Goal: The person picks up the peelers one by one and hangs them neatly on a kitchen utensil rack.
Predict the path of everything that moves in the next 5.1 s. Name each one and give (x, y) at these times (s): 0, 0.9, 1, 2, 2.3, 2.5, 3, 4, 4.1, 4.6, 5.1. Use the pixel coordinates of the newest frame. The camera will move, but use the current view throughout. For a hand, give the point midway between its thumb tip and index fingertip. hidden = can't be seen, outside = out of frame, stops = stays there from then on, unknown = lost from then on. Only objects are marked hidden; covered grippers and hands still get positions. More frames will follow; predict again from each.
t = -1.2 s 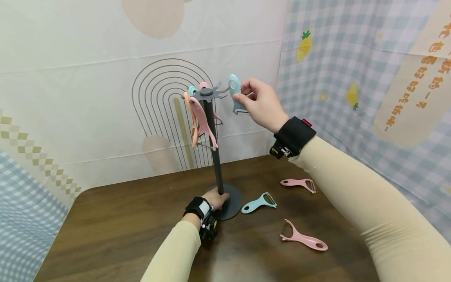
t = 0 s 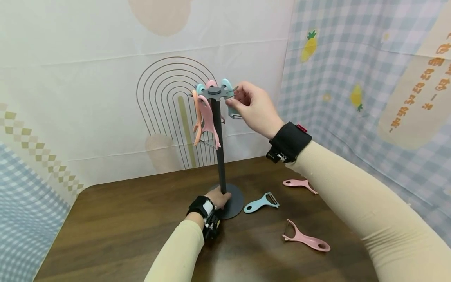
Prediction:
pink peeler: (300, 183) (300, 183) (299, 183) (295, 183) (296, 181) (291, 170) (275, 126) (249, 98) (249, 98) (247, 97) (240, 99)
right hand: (231, 101) (288, 171) unknown

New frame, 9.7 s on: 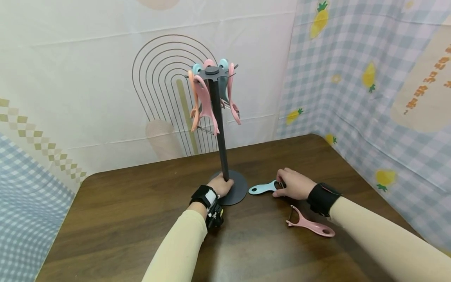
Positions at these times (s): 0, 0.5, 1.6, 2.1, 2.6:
right hand: (277, 189) (282, 192) (281, 192) (268, 184) (272, 183)

